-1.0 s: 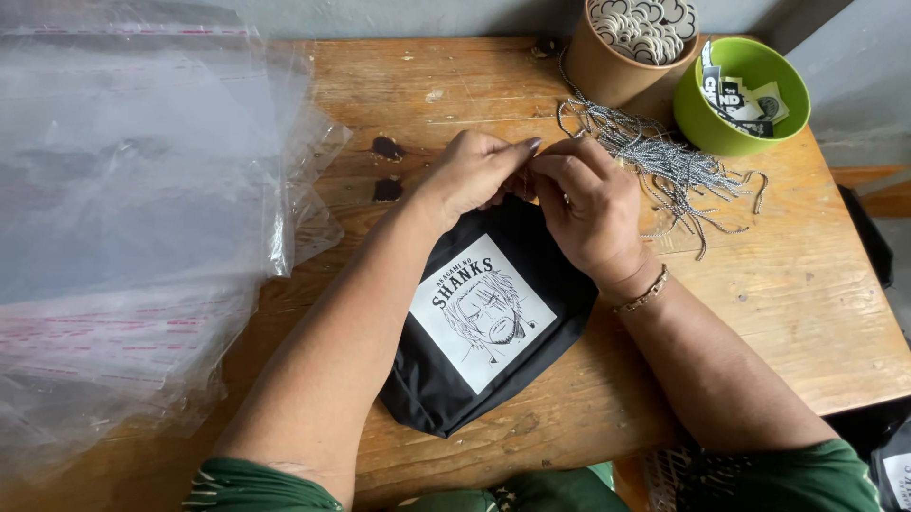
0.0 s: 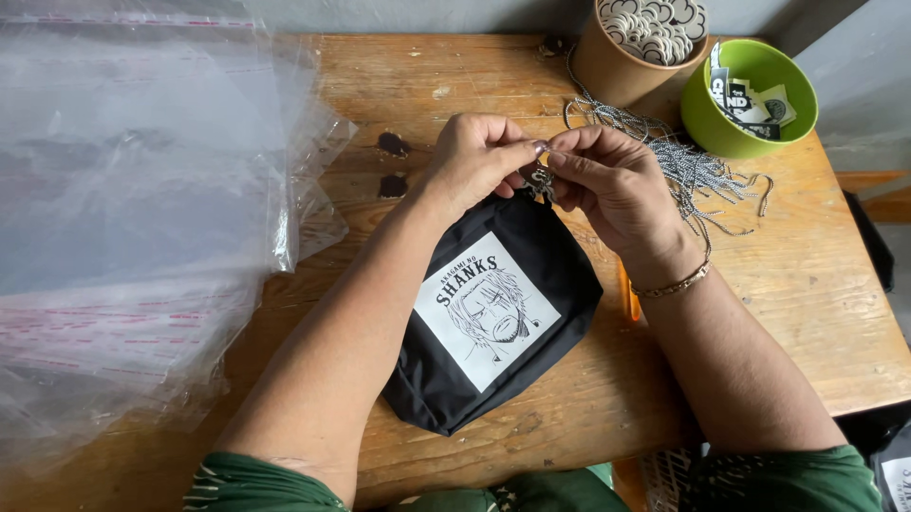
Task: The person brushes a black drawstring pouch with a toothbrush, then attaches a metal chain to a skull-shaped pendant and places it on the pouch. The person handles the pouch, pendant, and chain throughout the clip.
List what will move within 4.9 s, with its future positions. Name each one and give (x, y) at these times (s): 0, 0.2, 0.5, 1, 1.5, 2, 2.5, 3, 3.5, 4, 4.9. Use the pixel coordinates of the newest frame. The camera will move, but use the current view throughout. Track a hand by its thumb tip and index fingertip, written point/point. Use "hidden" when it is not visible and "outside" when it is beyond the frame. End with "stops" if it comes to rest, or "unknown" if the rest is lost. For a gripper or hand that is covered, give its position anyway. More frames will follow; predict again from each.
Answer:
skull-shaped pendant with metal chain: (538, 181) (542, 182) (541, 188) (543, 186) (552, 191) (537, 195) (529, 189) (533, 179) (530, 166) (534, 183) (593, 211)
left hand: (542, 146)/(537, 150) (543, 152)/(543, 152) (554, 157)/(553, 154) (546, 166)/(548, 159) (556, 177)/(557, 174) (551, 185)/(549, 174) (549, 165)/(544, 173) (528, 158)/(531, 168) (525, 182)/(512, 164) (526, 219)/(511, 159) (526, 221)/(515, 179)
right hand: (551, 158)/(557, 149) (554, 159)/(566, 149) (545, 173)/(558, 167) (559, 159)/(565, 157) (560, 166)/(567, 161) (551, 180)/(559, 170) (546, 167)/(544, 171) (549, 190)/(556, 183) (574, 174)/(577, 163) (556, 182)/(552, 168) (599, 183)/(598, 169)

